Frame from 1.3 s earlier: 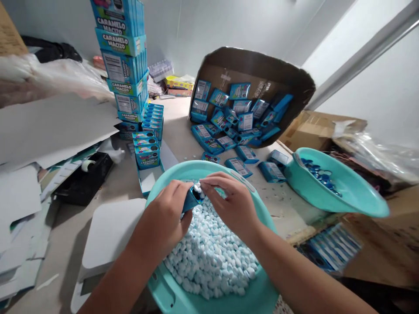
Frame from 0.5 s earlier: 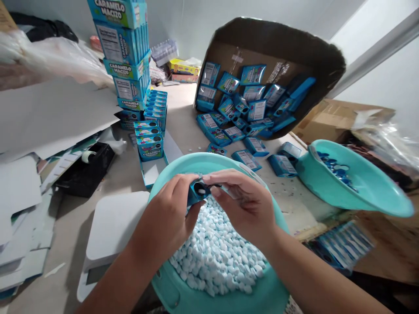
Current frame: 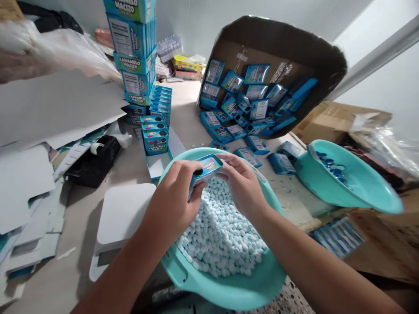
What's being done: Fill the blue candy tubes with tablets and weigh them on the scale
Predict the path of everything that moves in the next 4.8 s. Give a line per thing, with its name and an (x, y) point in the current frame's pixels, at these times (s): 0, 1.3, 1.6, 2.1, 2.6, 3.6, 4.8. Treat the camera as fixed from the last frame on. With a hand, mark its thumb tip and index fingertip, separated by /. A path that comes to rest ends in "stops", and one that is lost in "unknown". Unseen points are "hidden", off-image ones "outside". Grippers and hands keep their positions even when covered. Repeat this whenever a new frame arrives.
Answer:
blue candy tube with round opening: (206, 168) (203, 178) (205, 178) (196, 167) (205, 179) (212, 192) (201, 190)
handful of white tablets: hidden hidden hidden (213, 196) (237, 180) (224, 175) hidden
left hand: (199, 181)/(203, 168) (192, 191)/(199, 172) (192, 190)/(199, 172) (194, 178)/(189, 162) (196, 194)/(197, 178) (200, 201)/(208, 187) (194, 197)/(201, 184)
right hand: (216, 163)/(212, 159) (191, 199)/(181, 202) (190, 192)/(176, 200) (208, 173)/(201, 182) (239, 157)/(235, 160) (243, 144)/(232, 157) (206, 180)/(200, 185)

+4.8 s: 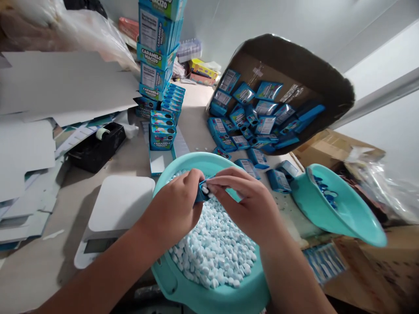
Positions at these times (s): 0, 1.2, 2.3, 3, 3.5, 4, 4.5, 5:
blue candy tube with round opening: (202, 192) (197, 170) (213, 209) (212, 205) (205, 188) (202, 190) (206, 187) (203, 186)
left hand: (194, 198)/(203, 186) (191, 181)/(186, 165) (206, 216)/(215, 203) (209, 213)/(215, 196) (196, 196)/(203, 182) (197, 198)/(205, 184) (199, 194)/(201, 180) (201, 195)/(203, 179)

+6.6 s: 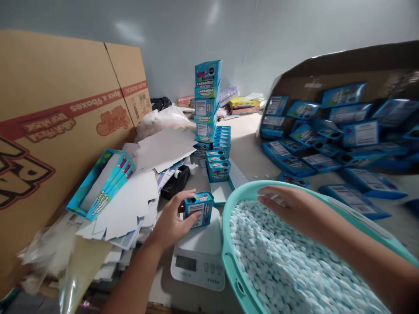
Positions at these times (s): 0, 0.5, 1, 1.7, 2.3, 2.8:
blue candy tube with round opening: (198, 208) (198, 208) (195, 210) (197, 209) (241, 208) (236, 216)
left hand: (197, 213)/(194, 196) (203, 223)/(196, 197) (152, 193)/(172, 188) (196, 223)/(197, 201) (229, 209)/(248, 208) (216, 215)/(237, 205)
right hand: (258, 194)/(255, 195) (261, 194)/(260, 196) (256, 235)/(245, 219) (260, 240)/(248, 227) (275, 246)/(255, 231) (274, 250)/(255, 231)

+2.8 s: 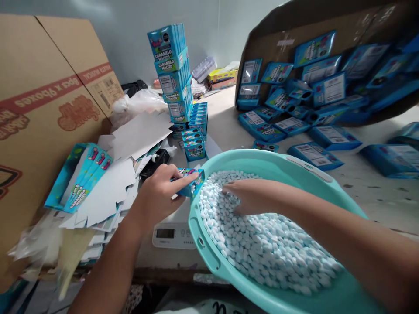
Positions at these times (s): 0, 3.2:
left hand: (179, 186)/(195, 173) (184, 183)/(204, 180)

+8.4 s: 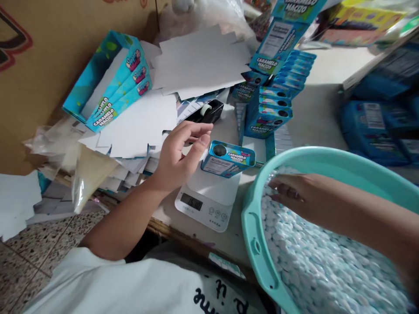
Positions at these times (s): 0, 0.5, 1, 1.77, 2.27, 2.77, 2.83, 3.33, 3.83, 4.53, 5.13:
left hand: (209, 136)/(215, 130) (208, 133)/(212, 129) (211, 136)/(214, 130) (203, 130)/(211, 129) (206, 135)/(213, 131) (209, 137)/(215, 131) (209, 137)/(215, 131) (211, 139)/(215, 131) (212, 143)/(217, 129) (200, 133)/(201, 117) (203, 137)/(204, 120)

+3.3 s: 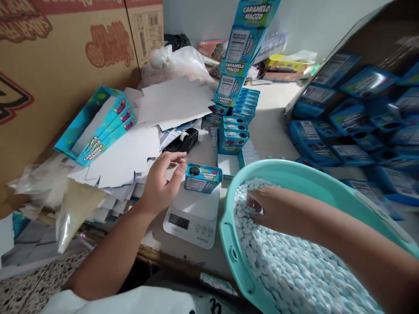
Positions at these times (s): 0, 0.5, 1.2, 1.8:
left hand: (184, 164)/(187, 156) (185, 167)/(188, 156) (173, 161)/(174, 148) (175, 164)/(177, 150)
right hand: (258, 213)/(255, 213) (263, 211)/(272, 218) (190, 166)/(189, 172) (198, 164)/(180, 165)

